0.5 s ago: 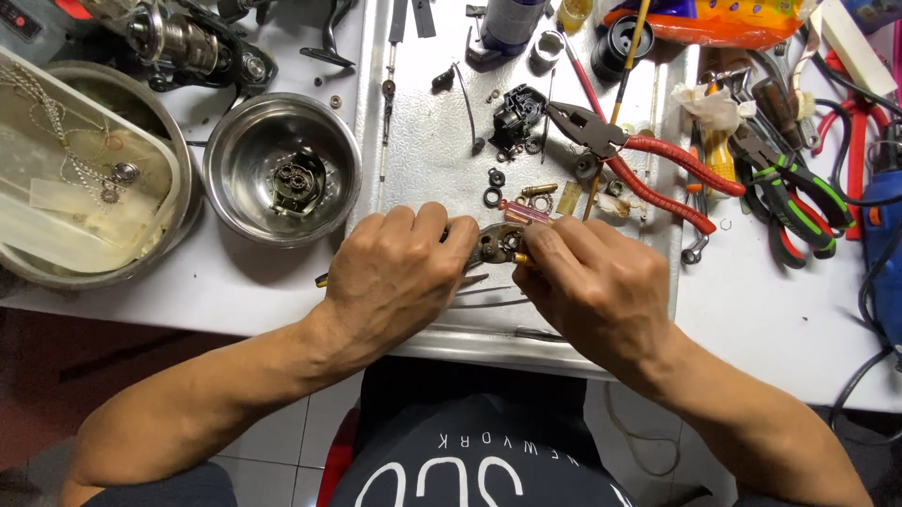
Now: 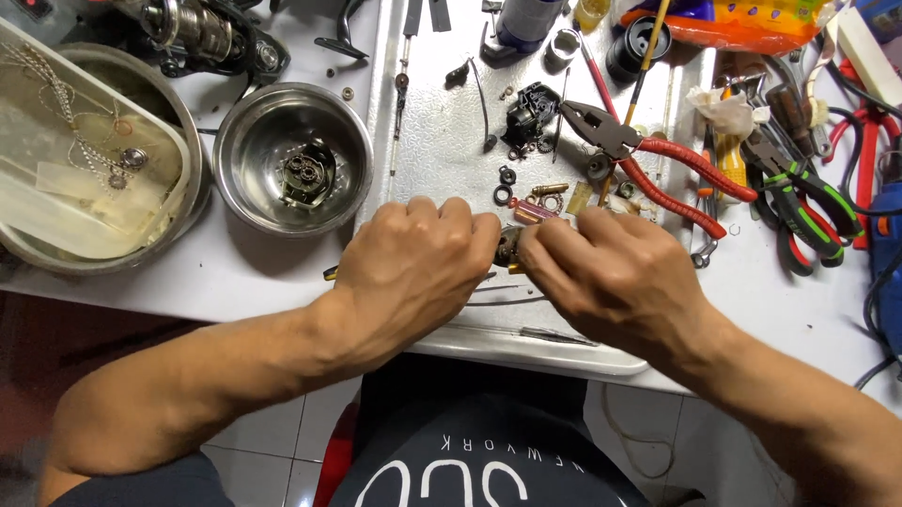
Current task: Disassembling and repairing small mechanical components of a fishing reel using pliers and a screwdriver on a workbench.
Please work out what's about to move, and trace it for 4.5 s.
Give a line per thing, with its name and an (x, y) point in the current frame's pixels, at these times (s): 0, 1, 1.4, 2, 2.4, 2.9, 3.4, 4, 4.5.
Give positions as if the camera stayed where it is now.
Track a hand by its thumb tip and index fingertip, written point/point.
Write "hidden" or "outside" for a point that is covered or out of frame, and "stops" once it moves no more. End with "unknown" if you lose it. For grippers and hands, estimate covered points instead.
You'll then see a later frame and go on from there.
dark metal gripping pliers: (502, 248) (516, 255) (514, 253) (486, 240) (492, 254) (484, 217) (489, 224) (466, 212) (478, 225)
black and orange screwdriver: (549, 255) (571, 251) (563, 249) (623, 244) (639, 247) (634, 279) (633, 294) stops
small translucent pink-handled screwdriver: (534, 213) (534, 213) (534, 213) (534, 213) (534, 213) (534, 213) (571, 199) (643, 172) (577, 164)
left hand: (470, 222)/(448, 257) (483, 223)/(460, 253) (477, 223)/(458, 253) (466, 222)/(439, 224) (457, 217)/(438, 242) (425, 197)/(433, 219) (440, 196)/(440, 229) (476, 234)/(425, 215) (477, 246)/(456, 206)
right hand: (533, 228)/(541, 243) (531, 280)/(578, 248) (556, 260)/(570, 271) (582, 256)/(642, 257) (605, 256)/(616, 230) (609, 293)/(624, 266) (529, 227)/(550, 207) (675, 156)/(677, 123) (633, 132)/(618, 165)

